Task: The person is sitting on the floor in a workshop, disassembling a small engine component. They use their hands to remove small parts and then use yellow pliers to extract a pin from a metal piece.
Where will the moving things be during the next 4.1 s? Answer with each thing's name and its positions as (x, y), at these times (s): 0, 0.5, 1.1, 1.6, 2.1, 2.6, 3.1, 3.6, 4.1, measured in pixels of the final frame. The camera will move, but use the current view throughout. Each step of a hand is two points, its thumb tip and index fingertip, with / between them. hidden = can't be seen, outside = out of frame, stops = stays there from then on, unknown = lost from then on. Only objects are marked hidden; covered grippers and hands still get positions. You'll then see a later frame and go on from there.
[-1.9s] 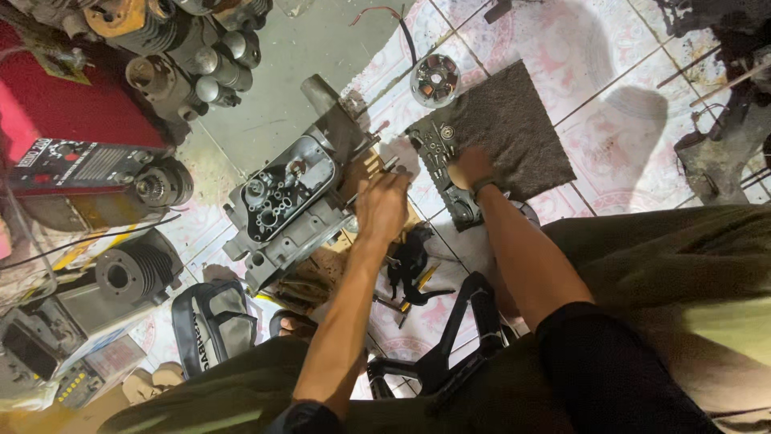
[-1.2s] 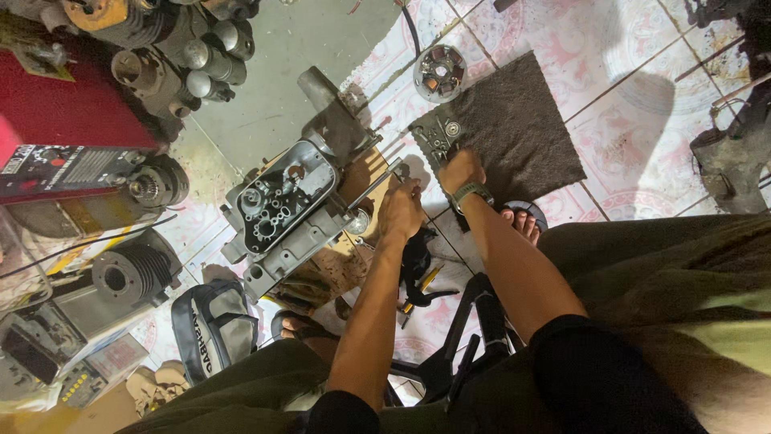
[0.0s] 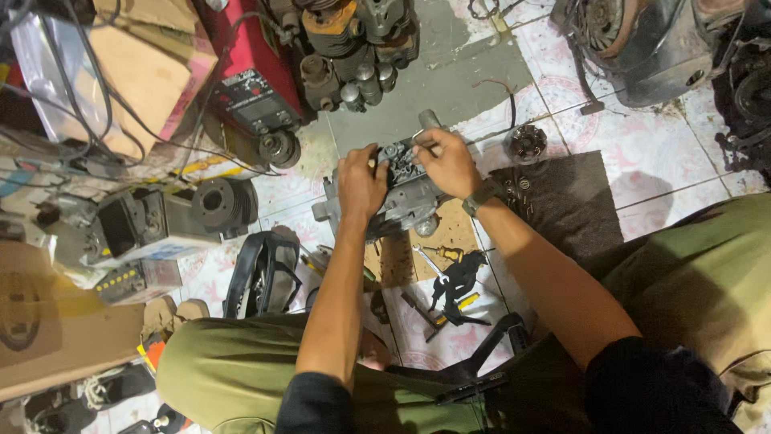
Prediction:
grey metal carburetor float cover: (381, 158) (394, 150) (392, 140) (402, 202) (386, 209) (370, 220) (389, 215) (394, 221) (384, 203)
yellow carburetor float: hidden hidden hidden (405, 223) (389, 230) (371, 240) (386, 236) (391, 244) (385, 227)
yellow utility knife: (458, 307) (458, 307) (458, 307) (458, 307) (458, 307) (458, 307) (453, 288) (448, 265) (441, 236)
left hand: (385, 164)/(375, 147) (398, 158)/(390, 145) (393, 145)/(386, 132) (407, 215)/(400, 198) (387, 220)/(379, 206) (369, 229)/(360, 217) (384, 221)/(376, 207) (388, 229)/(381, 217) (375, 207)/(378, 192)
right hand: (415, 152)/(412, 145) (427, 159)/(420, 150) (422, 154)/(418, 145) (458, 237)/(449, 235) (435, 263)/(431, 260) (431, 263)/(432, 264) (433, 319)/(435, 312) (428, 286)/(425, 275) (440, 235)/(444, 224)

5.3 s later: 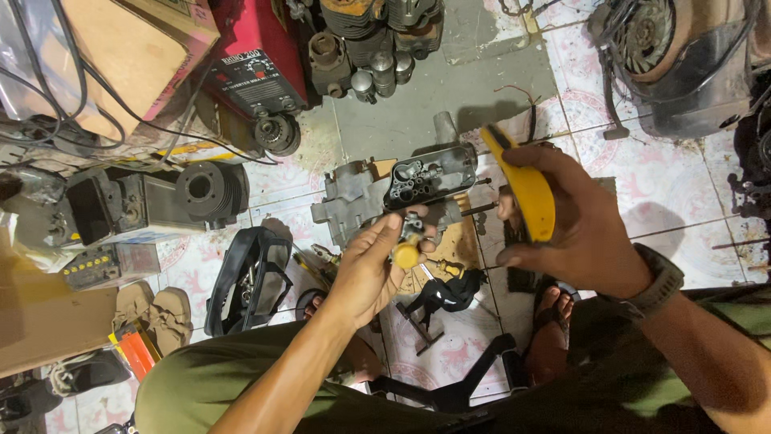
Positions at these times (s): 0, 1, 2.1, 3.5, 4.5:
grey metal carburetor float cover: (411, 227) (423, 253) (418, 249) (421, 260) (412, 249)
yellow carburetor float: (406, 256) (408, 276) (409, 266) (414, 288) (401, 277)
yellow utility knife: (525, 187) (550, 260) (546, 260) (560, 240) (525, 279)
left hand: (394, 220)/(424, 212) (402, 243)/(437, 226) (411, 237)/(430, 234) (414, 241)/(442, 226) (395, 254)/(438, 230)
right hand: (503, 262)/(514, 160) (509, 253)/(482, 223) (486, 256)/(475, 225) (508, 230)/(492, 204) (469, 283)/(458, 250)

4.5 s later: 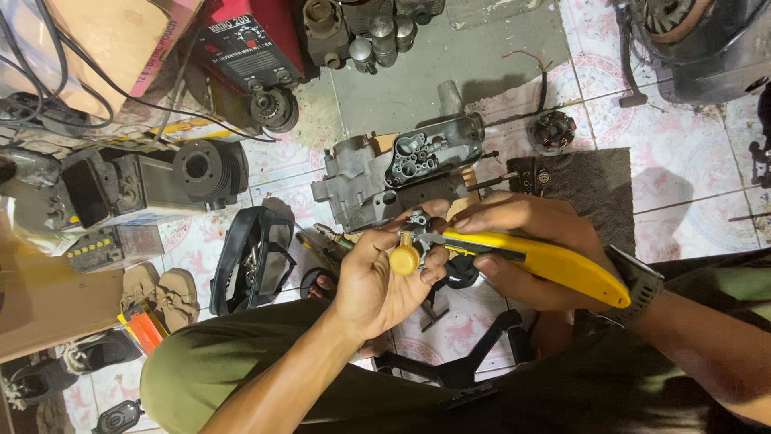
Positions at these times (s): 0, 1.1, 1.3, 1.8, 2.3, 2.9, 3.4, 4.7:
yellow carburetor float: (405, 259) (413, 258) (421, 257) (428, 265) (433, 268) (436, 256) (447, 260) (455, 253)
yellow utility knife: (538, 260) (545, 246) (551, 223) (557, 205) (563, 213) (559, 203) (564, 195) (582, 239)
left hand: (399, 234)/(444, 208) (404, 231)/(439, 200) (406, 229)/(436, 194) (414, 239)/(441, 200) (416, 246)/(442, 209) (411, 238)/(425, 204) (420, 243)/(435, 215) (424, 235)/(437, 205)
right hand: (478, 266)/(466, 231) (482, 252)/(467, 219) (489, 229)/(475, 211) (501, 221)/(473, 211) (498, 235)/(469, 225) (498, 219)/(473, 210) (506, 218)/(477, 223) (499, 239)/(485, 216)

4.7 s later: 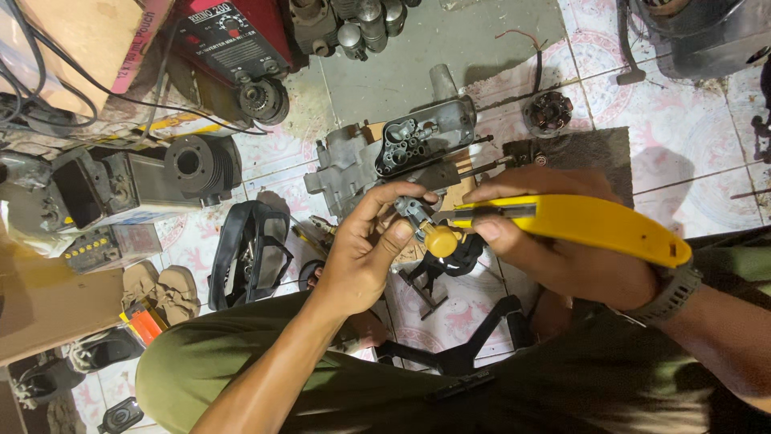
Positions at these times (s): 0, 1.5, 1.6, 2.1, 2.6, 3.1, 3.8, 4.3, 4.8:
grey metal carburetor float cover: (413, 213) (400, 211) (397, 212) (409, 215) (414, 214) (411, 214) (414, 214) (413, 220) (415, 222)
yellow carburetor float: (441, 241) (423, 190) (419, 190) (427, 194) (431, 193) (433, 193) (426, 195) (422, 206) (425, 210)
yellow utility knife: (569, 222) (553, 246) (538, 247) (527, 213) (525, 211) (515, 225) (497, 255) (495, 278) (495, 279)
left hand: (407, 224)/(422, 192) (409, 232)/(381, 222) (407, 233)/(379, 223) (419, 235)/(388, 231) (423, 237)/(395, 233) (424, 237)/(398, 190) (435, 237)/(410, 169) (426, 240)/(415, 185) (430, 247)/(419, 189)
right hand: (484, 225)/(470, 201) (482, 219)/(467, 219) (472, 224)/(454, 225) (448, 232)/(439, 215) (451, 231)/(449, 220) (453, 227)/(452, 224) (444, 230)/(447, 223) (440, 238)/(440, 226) (442, 242)/(446, 229)

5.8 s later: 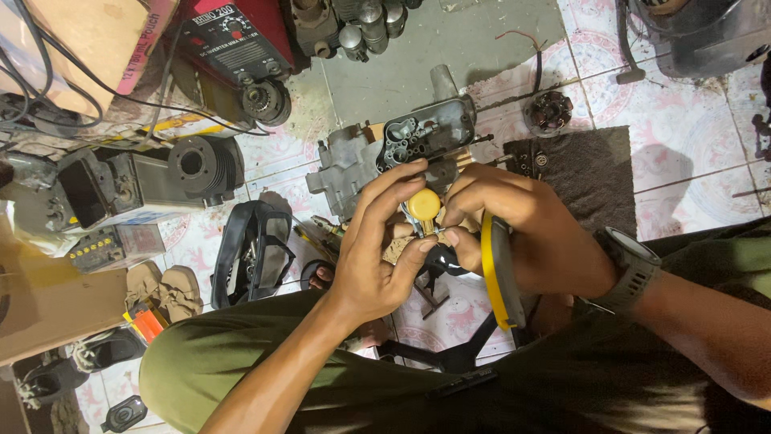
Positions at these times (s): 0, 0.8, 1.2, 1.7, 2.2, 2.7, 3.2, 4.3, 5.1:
grey metal carburetor float cover: (414, 216) (445, 198) (564, 167) (569, 181) (562, 193) (552, 185) (549, 182) (569, 181) (562, 204)
yellow carburetor float: (424, 205) (452, 180) (577, 153) (578, 171) (572, 181) hidden hidden (605, 155) (612, 166)
yellow utility knife: (499, 269) (591, 118) (591, 149) (569, 164) (632, 153) (597, 147) (601, 139) (710, 134) (738, 143)
left hand: (426, 240)/(419, 183) (453, 213)/(450, 161) (577, 181)/(584, 134) (582, 191)/(576, 157) (572, 198)/(574, 165) (562, 191)/(567, 154) (559, 187)/(556, 158) (570, 190)/(581, 176) (600, 196)/(595, 200)
right hand: (446, 237)/(453, 226) (545, 118)/(545, 119) (574, 154)/(582, 170) (565, 179)/(568, 189) (602, 163)/(616, 178) (572, 176)/(579, 168) (583, 171)/(596, 174) (657, 170)/(626, 160) (662, 181)/(637, 164)

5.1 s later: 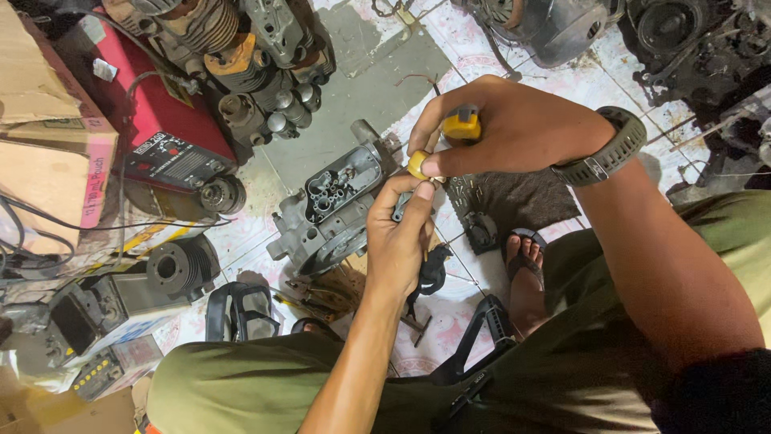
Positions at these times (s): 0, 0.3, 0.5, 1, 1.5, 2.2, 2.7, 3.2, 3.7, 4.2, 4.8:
grey metal carburetor float cover: (404, 203) (404, 203) (401, 203) (397, 202) (397, 208) (419, 200) (415, 191) (413, 188) (422, 181) (415, 179) (422, 175)
yellow carburetor float: (419, 164) (424, 163) (422, 158) (420, 158) (418, 161) hidden hidden hidden (481, 162) stops
yellow utility knife: (461, 124) (461, 129) (458, 123) (447, 119) (453, 106) (487, 144) (473, 159) (478, 153) (481, 106) (459, 130) (496, 167)
left hand: (425, 188)/(428, 192) (426, 187)/(430, 191) (423, 185)/(429, 191) (419, 182)/(423, 188) (418, 184)/(423, 187) (438, 182)/(443, 184) (434, 178)/(437, 180) (434, 175)/(436, 177) (442, 166)/(443, 173) (431, 165)/(434, 164) (441, 164)/(444, 163)
right hand: (424, 165)/(417, 158) (426, 167)/(420, 158) (423, 159)/(424, 151) (414, 151)/(475, 148) (420, 147)/(416, 156) (481, 161)/(493, 161) (474, 171)/(485, 173) (500, 154)/(493, 163) (461, 125)/(451, 127) (439, 150)/(445, 155) (498, 169)/(506, 179)

